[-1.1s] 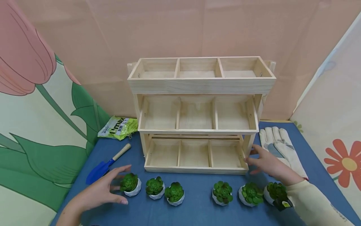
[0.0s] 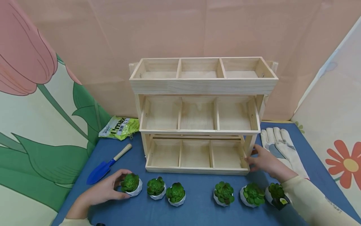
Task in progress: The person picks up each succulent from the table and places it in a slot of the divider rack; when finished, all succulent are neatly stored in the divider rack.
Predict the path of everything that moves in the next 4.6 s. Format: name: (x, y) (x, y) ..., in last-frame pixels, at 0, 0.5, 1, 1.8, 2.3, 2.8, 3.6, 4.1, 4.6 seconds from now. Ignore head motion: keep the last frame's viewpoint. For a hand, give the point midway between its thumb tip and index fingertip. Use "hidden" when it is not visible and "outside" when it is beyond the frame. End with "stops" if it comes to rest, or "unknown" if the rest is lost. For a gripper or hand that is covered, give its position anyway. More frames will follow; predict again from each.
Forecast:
green succulent in white pot: (131, 185) (132, 185) (132, 185) (133, 178) (144, 164) (151, 156) (162, 153) (166, 154) (169, 155)
left hand: (129, 184) (129, 184) (129, 184) (130, 177) (142, 164) (147, 155) (158, 153) (162, 154) (166, 154)

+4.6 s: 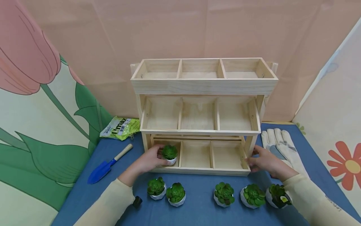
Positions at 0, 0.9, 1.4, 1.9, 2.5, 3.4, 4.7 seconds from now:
left hand: (166, 154) (168, 154) (163, 151) (158, 156) (145, 173) (154, 185) (154, 188)

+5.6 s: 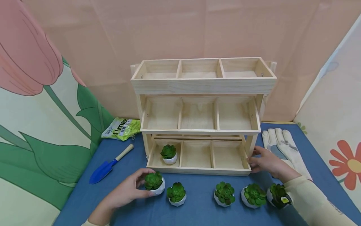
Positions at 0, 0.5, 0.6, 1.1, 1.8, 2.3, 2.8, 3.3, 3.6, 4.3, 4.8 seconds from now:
green succulent in white pot: (155, 183) (160, 172) (163, 170) (181, 159) (195, 151) (198, 152) (198, 155) stops
left hand: (152, 181) (157, 171) (160, 169) (178, 158) (193, 150) (196, 151) (197, 154) (197, 154) (196, 153) (186, 162) (175, 181)

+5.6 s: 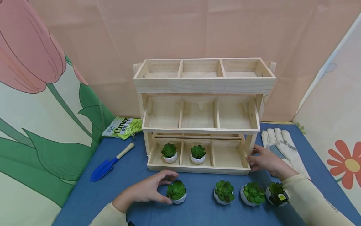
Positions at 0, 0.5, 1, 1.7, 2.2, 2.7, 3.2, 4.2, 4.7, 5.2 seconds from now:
green succulent in white pot: (177, 192) (177, 192) (177, 192) (179, 184) (184, 177) (190, 170) (195, 164) (216, 155) (226, 153) (232, 154)
left hand: (173, 186) (174, 190) (174, 190) (176, 182) (181, 175) (187, 169) (192, 162) (212, 153) (222, 152) (228, 153)

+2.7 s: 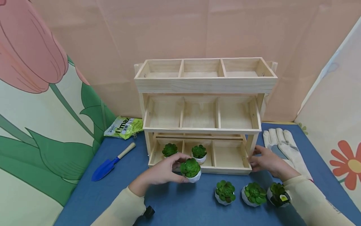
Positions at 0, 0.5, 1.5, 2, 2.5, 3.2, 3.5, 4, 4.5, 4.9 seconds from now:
green succulent in white pot: (191, 170) (196, 164) (217, 155) (227, 153) (233, 154) stops
left hand: (188, 169) (192, 162) (213, 153) (223, 152) (229, 153) (233, 154) (233, 155) (231, 151) (220, 146) (208, 145)

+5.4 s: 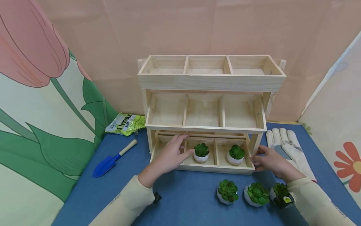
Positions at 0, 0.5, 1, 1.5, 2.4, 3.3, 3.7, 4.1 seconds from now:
left hand: (190, 142) (167, 142) (152, 142) (147, 144) (150, 149) stops
right hand: (249, 151) (250, 152) (249, 151) (249, 152) (250, 151) (277, 150) (286, 165) (289, 176)

